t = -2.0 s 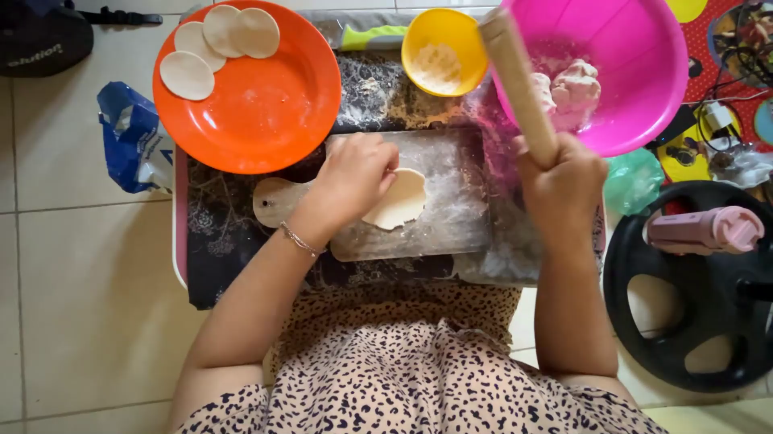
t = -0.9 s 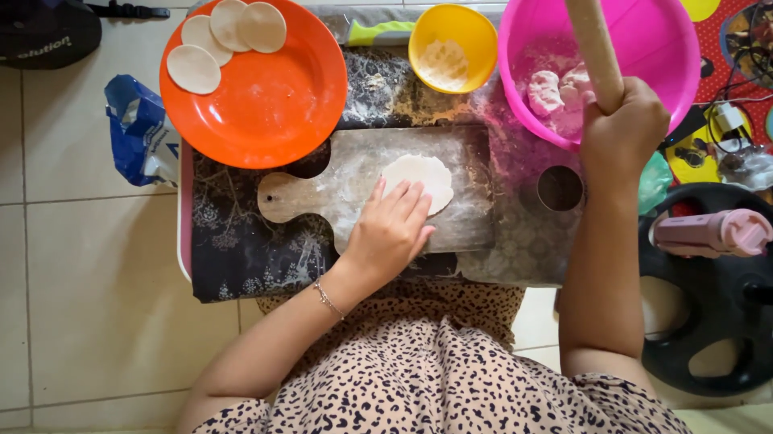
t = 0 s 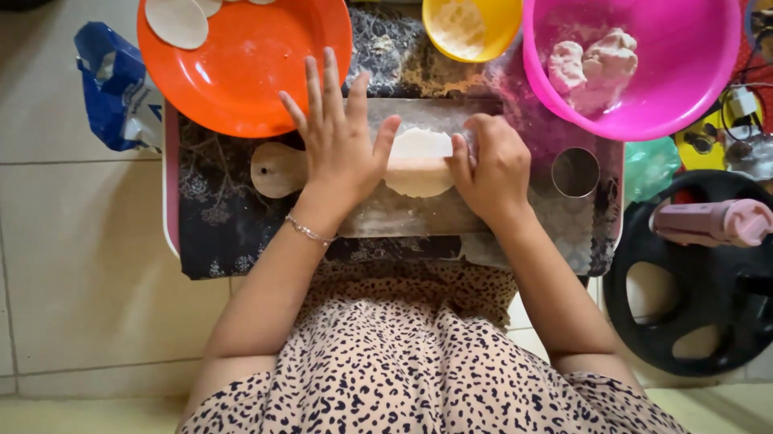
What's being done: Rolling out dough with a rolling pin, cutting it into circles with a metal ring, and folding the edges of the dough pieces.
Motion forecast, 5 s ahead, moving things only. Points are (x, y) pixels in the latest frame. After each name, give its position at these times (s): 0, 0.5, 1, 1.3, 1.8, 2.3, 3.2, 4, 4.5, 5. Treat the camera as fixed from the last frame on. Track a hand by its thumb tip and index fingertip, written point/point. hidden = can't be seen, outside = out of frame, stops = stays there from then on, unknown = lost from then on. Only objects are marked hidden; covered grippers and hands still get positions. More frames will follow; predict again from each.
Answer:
wooden rolling pin: (413, 169) (416, 162) (418, 163) (417, 167) (420, 169) (420, 173) (421, 188) (423, 199) (420, 152) (424, 194)
left hand: (396, 113)/(361, 69) (392, 108)/(355, 51) (395, 108)/(356, 56) (401, 114)/(366, 59) (410, 122)/(378, 63) (406, 140)/(381, 79) (404, 164)/(378, 102) (403, 185)/(381, 126) (400, 87)/(364, 32) (407, 175)/(378, 118)
right hand: (458, 139)/(470, 122) (460, 97)/(467, 85) (451, 104)/(472, 76) (454, 110)/(474, 75) (454, 117)/(474, 78) (454, 134)/(475, 89) (448, 157)/(472, 110) (453, 178)/(476, 129) (453, 88)/(472, 74) (452, 166)/(481, 121)

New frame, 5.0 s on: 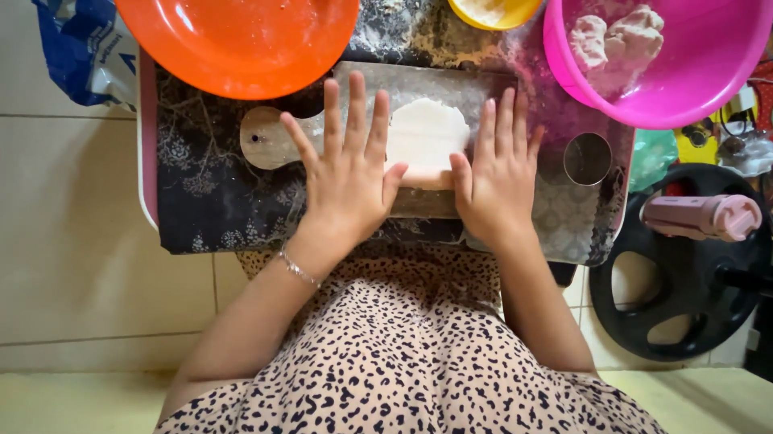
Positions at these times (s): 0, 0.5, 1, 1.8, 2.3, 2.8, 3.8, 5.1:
wooden rolling pin: (423, 178) (422, 159) (420, 194) (564, 141) (602, 140) (551, 141) (440, 131) (442, 158)
flattened dough sheet: (426, 142) (426, 142) (426, 142) (439, 165) (452, 160) (451, 123) (443, 119) (443, 119)
left hand: (406, 156)/(379, 90) (408, 121)/(380, 46) (398, 183)/(387, 121) (454, 128)/(465, 122) (443, 124)/(463, 115) (422, 142)/(430, 147) (409, 86)/(410, 7) (419, 144)/(418, 75)
right hand: (456, 150)/(491, 102) (457, 109)/(487, 66) (445, 210)/(452, 177) (558, 196)/(577, 173) (584, 199)/(594, 179) (551, 200)/(574, 169) (482, 104)/(504, 58) (465, 159)/(502, 100)

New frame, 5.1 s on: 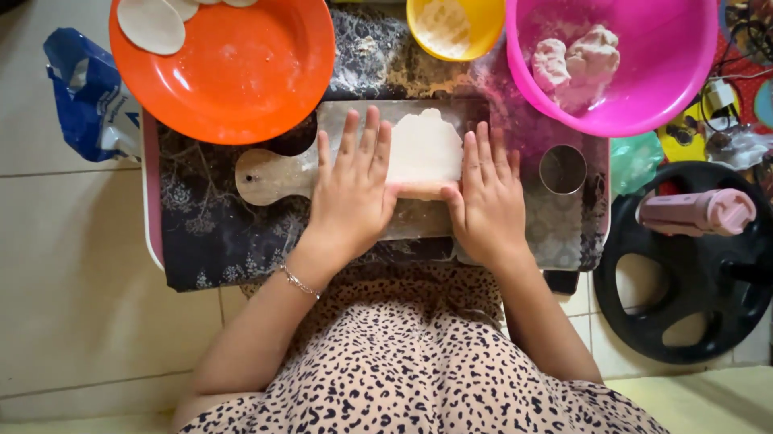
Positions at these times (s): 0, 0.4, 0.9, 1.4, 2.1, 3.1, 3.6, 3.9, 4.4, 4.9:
wooden rolling pin: (420, 190) (424, 177) (421, 176) (418, 170) (419, 193) (424, 169) (485, 141) (504, 142) (511, 133) (514, 133)
flattened dough sheet: (424, 152) (424, 152) (424, 152) (424, 152) (424, 152) (424, 152) (424, 152) (427, 158) (431, 163) (434, 171)
left hand: (398, 181)/(389, 122) (405, 152)/(384, 89) (406, 151)/(388, 94) (400, 157)/(378, 97) (398, 182)/(383, 125) (414, 139)/(384, 85) (367, 125)/(371, 100) (427, 162)/(404, 119) (411, 147)/(404, 92) (420, 155)/(429, 121)
right hand: (442, 189)/(468, 134) (442, 151)/(470, 104) (442, 147)/(473, 100) (443, 153)/(472, 109) (440, 183)/(469, 133) (438, 153)/(466, 97) (487, 186)/(497, 173) (502, 182)/(513, 168) (508, 178)/(521, 167) (510, 180)/(523, 167)

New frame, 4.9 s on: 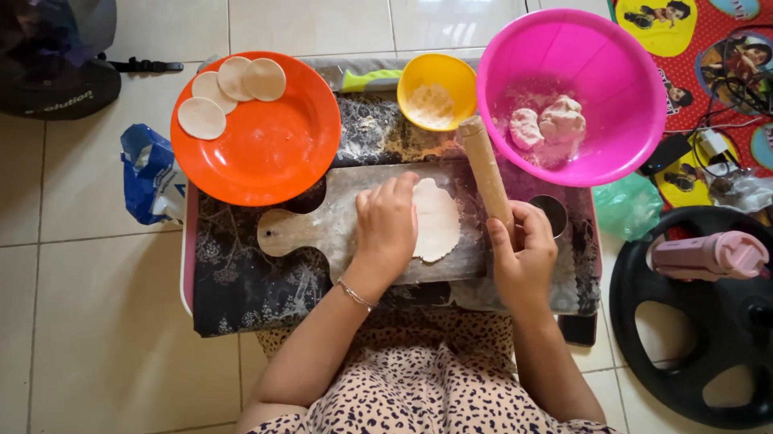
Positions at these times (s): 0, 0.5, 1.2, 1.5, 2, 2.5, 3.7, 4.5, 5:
wooden rolling pin: (488, 181) (467, 189) (392, 225) (390, 208) (394, 225) (393, 226) (399, 227) (403, 227) (411, 227)
flattened dough sheet: (430, 221) (406, 232) stops
metal ring cutter: (547, 216) (547, 216) (547, 216) (547, 216) (547, 216) (547, 216) (547, 216) (547, 216) (520, 195)
left hand: (413, 207)/(417, 177) (375, 220)/(372, 179) (373, 181)/(340, 144) (366, 151)/(331, 113) (381, 193)/(349, 146) (381, 196)/(346, 147) (400, 217)/(373, 166) (395, 240)/(391, 218) (395, 242)/(387, 218)
right hand: (490, 221)/(501, 210) (477, 222)/(488, 205) (407, 200)/(420, 173) (413, 169)/(431, 141) (411, 199)/(426, 162) (405, 207)/(420, 165) (434, 170)/(439, 140) (422, 163)/(427, 124) (502, 211)/(503, 204)

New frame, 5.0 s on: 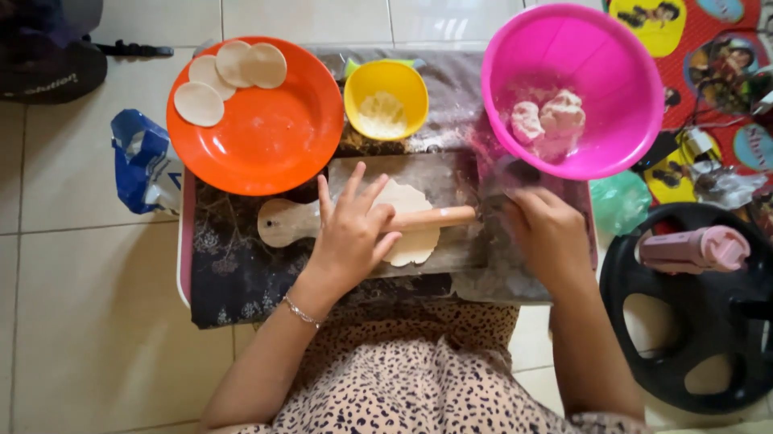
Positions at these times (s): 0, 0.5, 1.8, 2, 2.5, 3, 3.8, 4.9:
wooden rolling pin: (413, 222) (411, 224) (411, 224) (411, 224) (401, 224) (393, 210) (391, 197) (401, 197)
metal ring cutter: (522, 190) (457, 118) (455, 108) stops
left hand: (398, 236)/(390, 212) (385, 166)/(390, 145) (390, 150)/(389, 139) (431, 137)/(424, 134) (430, 141)/(426, 119) (364, 168)/(342, 126) (375, 156)/(334, 106) (381, 243)/(359, 196)
right hand: (505, 206)/(506, 200) (460, 160)/(461, 141) (528, 163)/(531, 131) (526, 172)/(534, 153) (434, 228)/(437, 194) (421, 183)/(430, 147) (422, 169)/(426, 137) (431, 236)/(434, 194)

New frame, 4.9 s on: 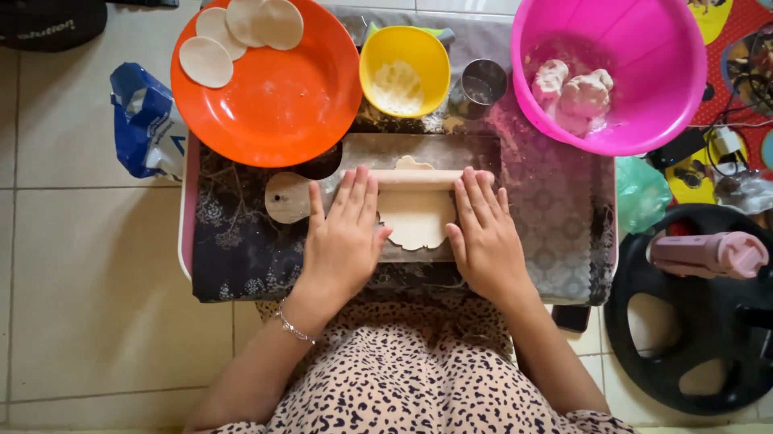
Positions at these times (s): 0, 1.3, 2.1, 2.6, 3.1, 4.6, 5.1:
wooden rolling pin: (417, 180) (415, 175) (412, 169) (414, 164) (452, 151) (543, 164) (546, 161)
flattened dough sheet: (414, 206) (414, 206) (414, 206) (414, 206) (414, 206) (468, 194) (444, 212)
left hand: (394, 228)/(375, 176) (388, 215)/(371, 165) (394, 212)/(370, 155) (398, 198)/(370, 143) (407, 207)/(392, 173) (460, 164)/(468, 162) (423, 234)/(428, 229)
right hand: (447, 224)/(455, 180) (446, 214)/(459, 168) (441, 207)/(458, 160) (445, 194)/(459, 149) (483, 191)/(480, 156) (546, 213)/(558, 185) (548, 210)/(563, 184)

